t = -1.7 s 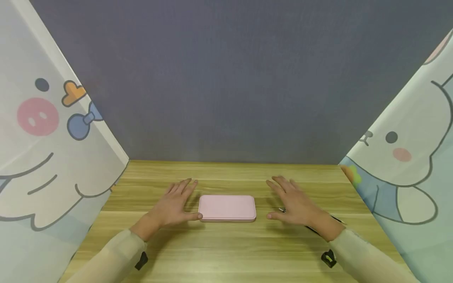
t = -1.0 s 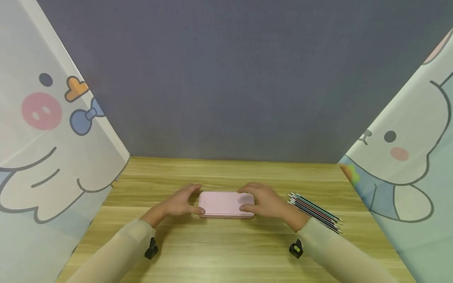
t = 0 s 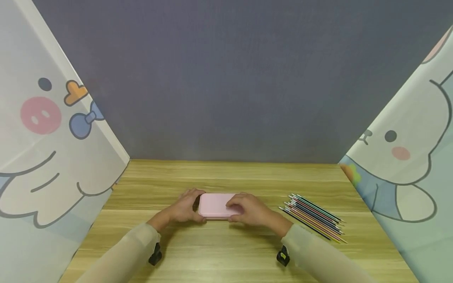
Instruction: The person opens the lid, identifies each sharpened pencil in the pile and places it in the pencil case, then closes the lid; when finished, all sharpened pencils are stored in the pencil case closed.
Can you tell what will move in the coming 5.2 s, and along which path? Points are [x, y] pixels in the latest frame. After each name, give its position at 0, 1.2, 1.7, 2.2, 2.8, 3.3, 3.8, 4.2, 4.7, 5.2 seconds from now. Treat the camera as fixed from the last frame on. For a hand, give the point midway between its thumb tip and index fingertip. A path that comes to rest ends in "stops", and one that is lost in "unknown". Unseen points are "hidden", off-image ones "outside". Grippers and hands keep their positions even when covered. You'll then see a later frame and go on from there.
pink pencil case: [225, 206] [226, 201] [226, 202] [228, 200] [231, 200] [231, 200] [232, 199] stops
left hand: [204, 210] [206, 201] [208, 204] [206, 202] [205, 202] [205, 202] [206, 206] stops
right hand: [226, 218] [230, 210] [233, 211] [234, 207] [254, 206] [257, 202] [256, 186] [255, 176] stops

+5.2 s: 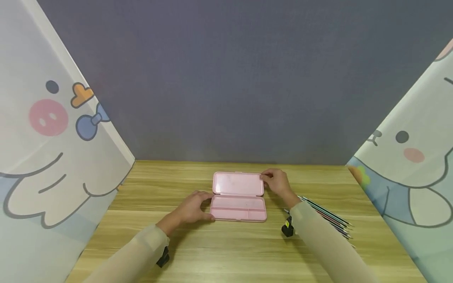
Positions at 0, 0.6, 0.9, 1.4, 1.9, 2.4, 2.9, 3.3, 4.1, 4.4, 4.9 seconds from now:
black pencil: [327, 211] [327, 211] [327, 211] [327, 211] [327, 211] [327, 211] [328, 211] [325, 202] [259, 199] [247, 204] [238, 209]
right hand: [261, 178] [280, 184] [300, 195] [325, 208] [330, 213] [330, 215] [329, 214] [325, 204] [259, 200] [245, 206] [235, 212]

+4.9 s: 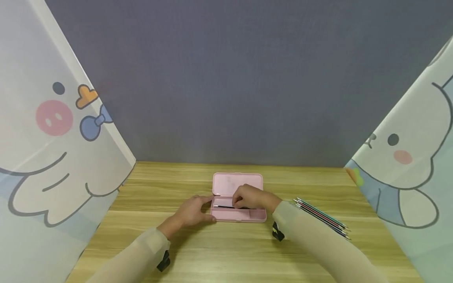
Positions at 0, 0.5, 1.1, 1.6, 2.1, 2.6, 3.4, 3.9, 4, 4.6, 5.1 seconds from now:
teal striped pencil: [321, 212] [321, 212] [321, 212] [321, 212] [321, 212] [321, 212] [321, 209] [306, 198] [297, 195] [248, 197] [238, 207]
right hand: [234, 211] [232, 211] [246, 207] [291, 203] [319, 207] [327, 213] [324, 214] [310, 201] [301, 199] [250, 200] [238, 209]

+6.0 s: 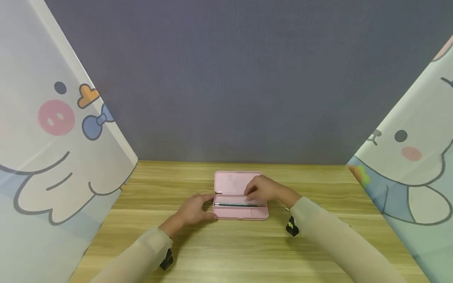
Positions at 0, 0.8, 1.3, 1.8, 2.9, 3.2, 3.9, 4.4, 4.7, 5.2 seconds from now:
dark striped pencil: [322, 210] [322, 210] [322, 210] [322, 210] [307, 196] [282, 194] [244, 201] [239, 203] stops
right hand: [246, 201] [310, 201] [321, 210] [320, 211] [304, 196] [280, 194] [239, 204] [233, 207] [233, 207] [237, 205]

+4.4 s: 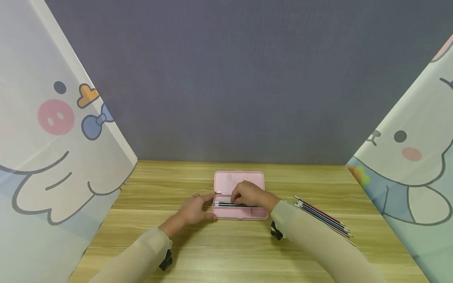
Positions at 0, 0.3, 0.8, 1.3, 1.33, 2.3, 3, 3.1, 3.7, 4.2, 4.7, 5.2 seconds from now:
red striped pencil: [321, 211] [321, 211] [321, 211] [321, 211] [321, 211] [321, 211] [321, 211] [321, 211] [321, 211] [319, 210] [299, 197] [256, 194]
right hand: [233, 207] [233, 208] [236, 205] [264, 195] [267, 195] [321, 209] [320, 213] [320, 214] [321, 213] [320, 211] [300, 200] [258, 198]

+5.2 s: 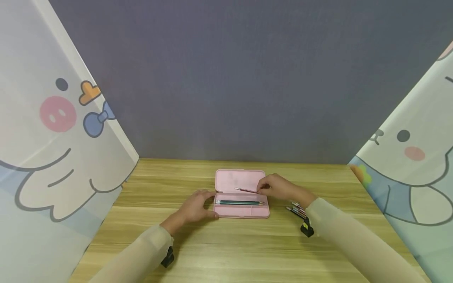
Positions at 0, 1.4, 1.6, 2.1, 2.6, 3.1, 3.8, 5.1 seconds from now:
red striped pencil: [258, 193] [239, 200] stops
dark pencil: hidden [325, 215] [325, 215] [325, 215] [325, 215] [325, 215] [325, 215] [298, 195]
right hand: [259, 196] [239, 205] [244, 200] [279, 194] [310, 200] [320, 210] [323, 212] [298, 196]

